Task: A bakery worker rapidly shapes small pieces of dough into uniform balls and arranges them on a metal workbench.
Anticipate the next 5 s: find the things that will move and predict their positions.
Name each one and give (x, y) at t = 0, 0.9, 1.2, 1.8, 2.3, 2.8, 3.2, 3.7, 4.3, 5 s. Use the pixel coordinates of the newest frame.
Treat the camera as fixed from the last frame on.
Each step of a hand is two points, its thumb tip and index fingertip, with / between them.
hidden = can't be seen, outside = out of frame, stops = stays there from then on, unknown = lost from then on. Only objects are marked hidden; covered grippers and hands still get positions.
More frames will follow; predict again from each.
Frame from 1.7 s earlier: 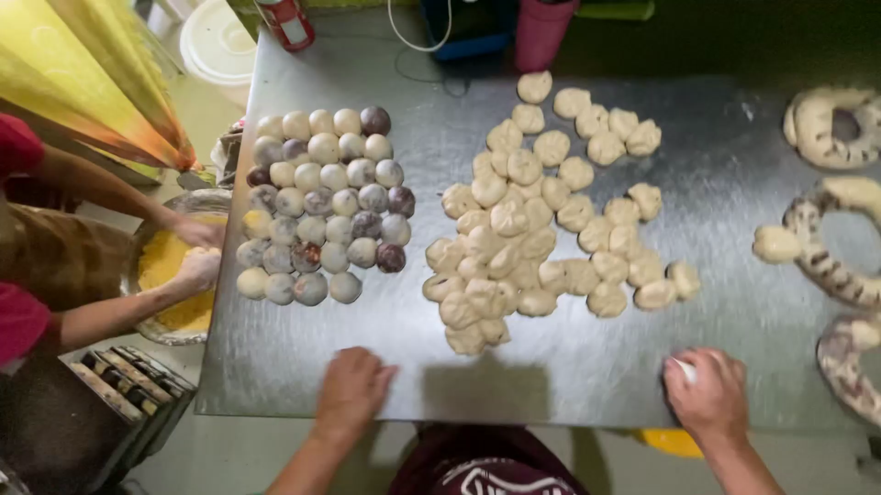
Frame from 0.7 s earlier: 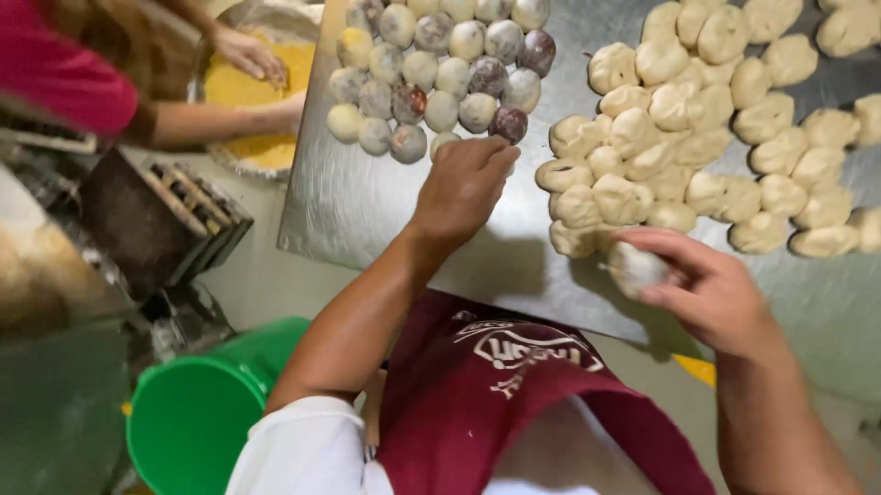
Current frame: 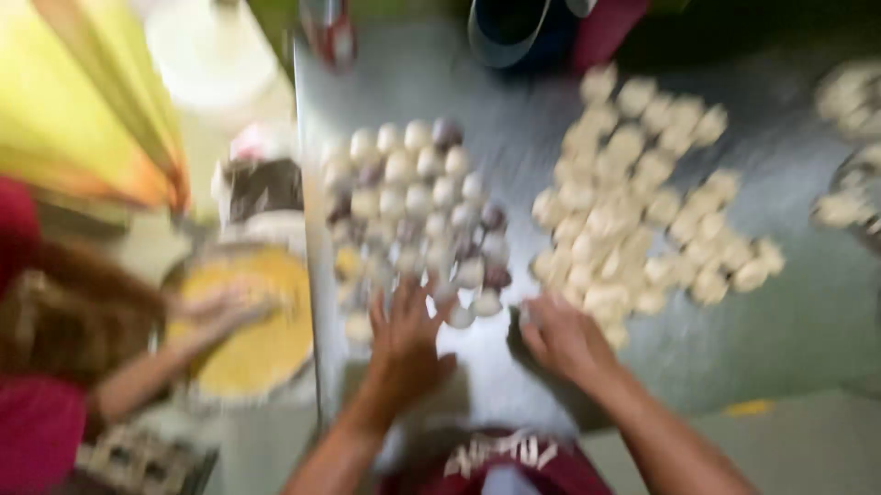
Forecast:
pale dough ball: (526, 316) (365, 370) stops
cream dough piece: (768, 256) (768, 256) (768, 256) (850, 361) hidden hidden hidden (768, 279) (623, 365) (431, 372)
cream dough piece: (749, 275) (749, 275) (749, 275) hidden hidden hidden hidden hidden (476, 403) (392, 373)
left hand: (450, 355)/(457, 300) (363, 390)/(316, 342) (566, 368)/(557, 344) (754, 366)/(754, 359) (748, 361)/(720, 339) (800, 372)/(765, 359) (778, 372)/(739, 371) (756, 366)/(728, 367) (481, 416)/(476, 385) (584, 383)/(588, 366)
right hand: (527, 326)/(529, 315) (412, 404)/(399, 353) (809, 272)/(809, 262) (831, 359)/(849, 354) (768, 294)/(777, 284) (762, 310)/(768, 313) (773, 307)/(777, 307) (764, 278)/(767, 276) (638, 390)/(611, 345) (759, 294)/(765, 284)

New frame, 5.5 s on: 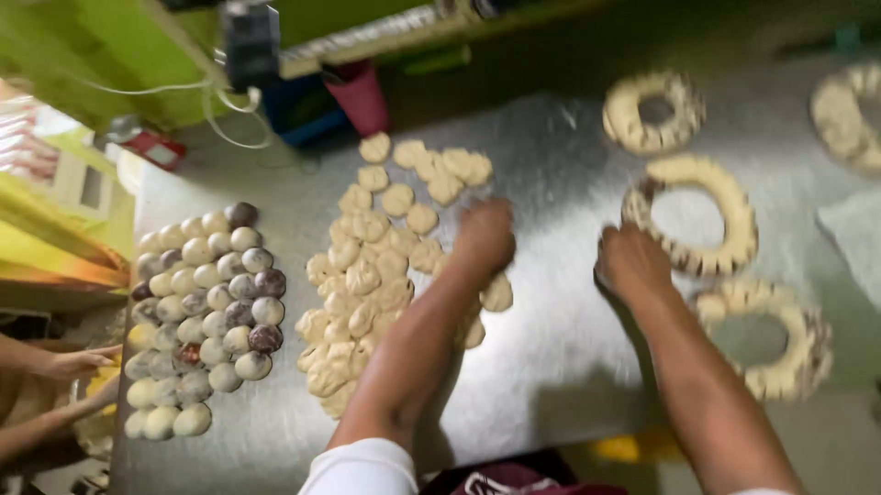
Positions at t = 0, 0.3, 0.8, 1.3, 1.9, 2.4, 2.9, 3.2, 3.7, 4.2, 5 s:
cream dough piece: (604, 318) (603, 371) hidden hidden hidden hidden hidden hidden (294, 401) (234, 405) (234, 405)
cream dough piece: hidden hidden hidden hidden hidden hidden hidden hidden (267, 402) (203, 411) (208, 417)
cream dough piece: (463, 243) (463, 243) (463, 243) (463, 243) (463, 243) (463, 243) (463, 243) (463, 243) (463, 243) (463, 243) (611, 292)
left hand: (497, 234)/(502, 214) (526, 391)/(499, 372) (539, 397)/(511, 371) (537, 420)/(508, 410) (530, 388)/(497, 385) (540, 389)/(509, 389) (507, 411)/(482, 412) (508, 411)/(492, 415) (262, 422)/(247, 393) (206, 442)/(182, 423) (474, 281)/(460, 272)
right hand: (613, 254)/(614, 250) (603, 362)/(601, 328) (529, 316)/(547, 317) (557, 342)/(566, 340) (542, 302)/(557, 295) (536, 307)/(552, 305) (578, 313)/(578, 308) (565, 317)/(549, 306) (303, 420)/(285, 386) (338, 374)/(328, 354) (609, 300)/(623, 293)

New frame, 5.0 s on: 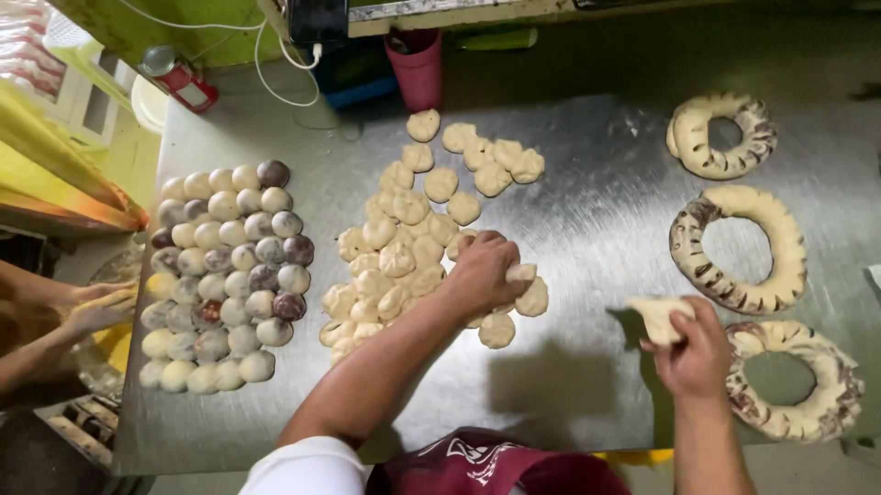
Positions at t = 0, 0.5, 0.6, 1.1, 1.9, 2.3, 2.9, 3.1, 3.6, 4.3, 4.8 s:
cream dough piece: (661, 318) (620, 387) (612, 400) (625, 389) hidden hidden hidden hidden hidden (289, 385) (283, 358)
speckled dough piece: (519, 274) hidden hidden hidden hidden hidden hidden hidden (435, 432) (179, 444) (159, 398)
left hand: (523, 285)/(510, 273) (459, 476)/(456, 427) (453, 473)/(445, 435) (448, 454)/(437, 435) (469, 425)/(440, 414) (474, 415)/(448, 408) (477, 441)/(456, 433) (491, 412)/(467, 409) (440, 449)/(444, 417) (189, 462)/(167, 423) (162, 410)/(152, 384)
right hand: (652, 323)/(667, 319) (597, 352)/(615, 354) (590, 394)/(611, 399) (612, 384)/(627, 378) (621, 373)/(633, 379) (604, 352)/(619, 354) (606, 397)/(604, 395) (556, 358)/(562, 360) (595, 379)/(573, 371) (298, 396)/(284, 374) (289, 367)/(273, 351)

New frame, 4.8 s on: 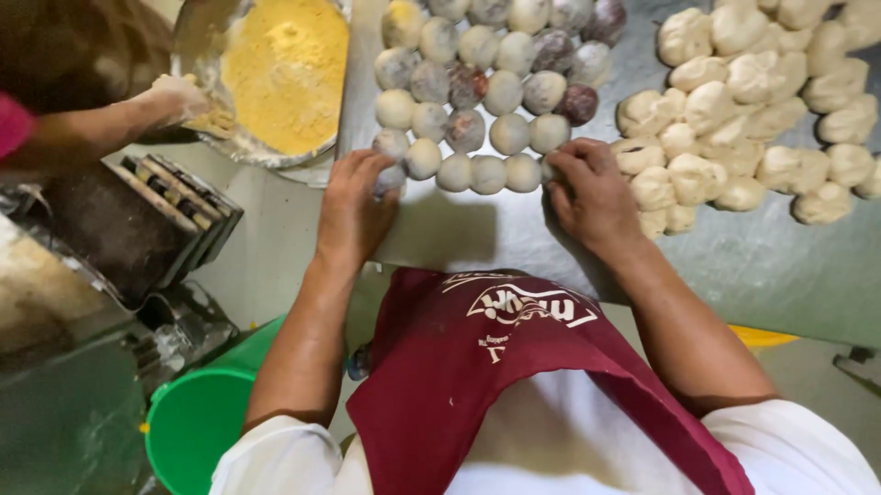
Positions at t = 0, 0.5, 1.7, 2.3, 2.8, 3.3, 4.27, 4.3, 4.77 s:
cream dough piece: (549, 170) (481, 218) (578, 256) stops
speckled dough piece: hidden hidden (875, 219) outside (869, 282) (875, 283) outside outside (838, 258)
cream dough piece: (848, 164) hidden hidden outside (756, 304) hidden hidden hidden hidden
left hand: (391, 195)/(394, 162) (383, 202)/(379, 157) (838, 176)/(835, 153) outside (770, 319)/(755, 278) (833, 301)/(802, 285) (808, 334)/(767, 308) (797, 332)/(758, 306) (790, 312)/(767, 299)
right hand: (553, 183)/(549, 158) (491, 244)/(492, 224) (860, 232)/(868, 213) outside (845, 271)/(864, 258) (844, 249)/(858, 254) (873, 270)/outside outside (844, 214)/(845, 212)

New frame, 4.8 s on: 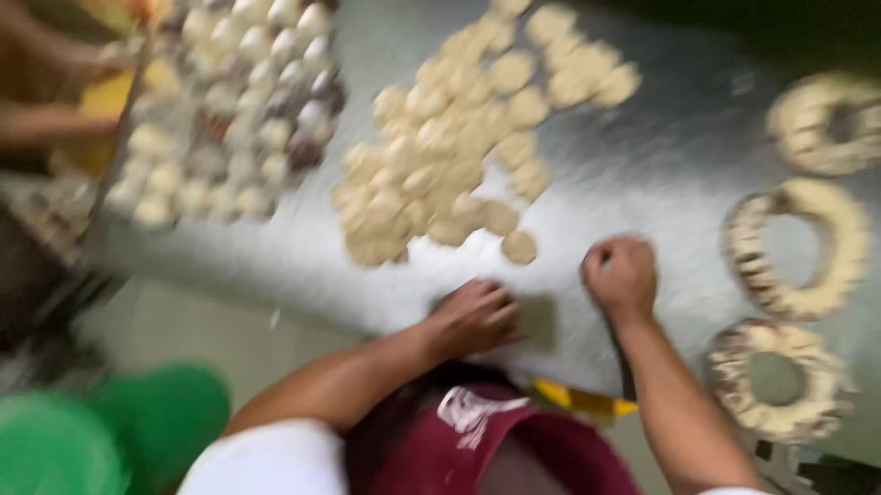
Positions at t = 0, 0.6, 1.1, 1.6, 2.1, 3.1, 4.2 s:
speckled dough piece: (573, 282) (455, 227) (223, 183) (242, 196) stops
cream dough piece: hidden hidden (189, 167) (212, 184) stops
cream dough piece: (519, 246) (519, 246) (519, 246) (552, 234) (623, 310) (645, 302) hidden
speckled dough piece: (503, 187) (503, 187) (503, 187) (503, 187) (572, 278) (515, 314) hidden
left hand: (531, 331)/(512, 316) (309, 244)/(308, 220) (209, 196)/(193, 157) (480, 220)/(491, 197) (578, 285)/(588, 271) (520, 326)/(527, 303) (552, 321)/(525, 301)
right hand: (603, 253)/(605, 251) (425, 247)/(432, 198) (219, 202)/(218, 173) (536, 242)/(559, 225) (610, 317)/(636, 291) (630, 304)/(645, 290) (611, 292)/(621, 295)

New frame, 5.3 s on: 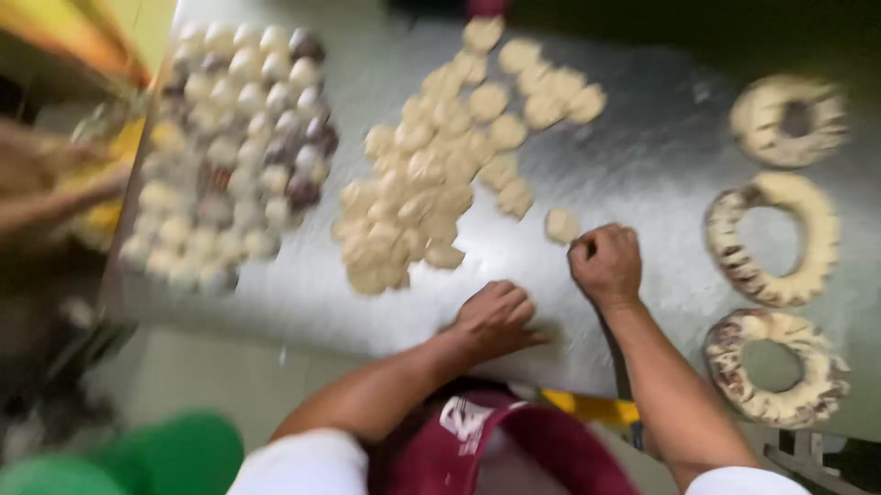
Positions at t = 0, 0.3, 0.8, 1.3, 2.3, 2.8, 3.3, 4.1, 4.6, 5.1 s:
cream dough piece: hidden hidden (528, 269) (212, 265) (228, 262) (237, 261) (237, 261) hidden hidden hidden
speckled dough piece: hidden hidden (385, 322) (113, 256) (326, 25) (326, 25) (326, 25) hidden hidden hidden
cream dough piece: (562, 224) (562, 224) (562, 224) (562, 224) (555, 244) (585, 338) hidden hidden hidden hidden
cream dough piece: (483, 33) hidden hidden hidden (488, 0) (465, 286) hidden hidden hidden hidden
left hand: (547, 334)/(520, 308) (542, 333)/(520, 309) (384, 336)/(398, 310) (142, 276)/(117, 237) (494, 34)/(474, 21) (476, 286)/(467, 296) (491, 352)/(486, 327) (502, 334)/(487, 319) (534, 336)/(506, 317) (535, 346)/(508, 329)
right hand: (588, 237)/(588, 240) (620, 248)/(618, 243) (527, 293)/(526, 254) (234, 293)/(233, 256) (541, 253)/(559, 223) (587, 329)/(584, 325) (582, 312)/(599, 315) (569, 302)/(581, 304) (563, 278)/(574, 277) (553, 278)/(559, 289)

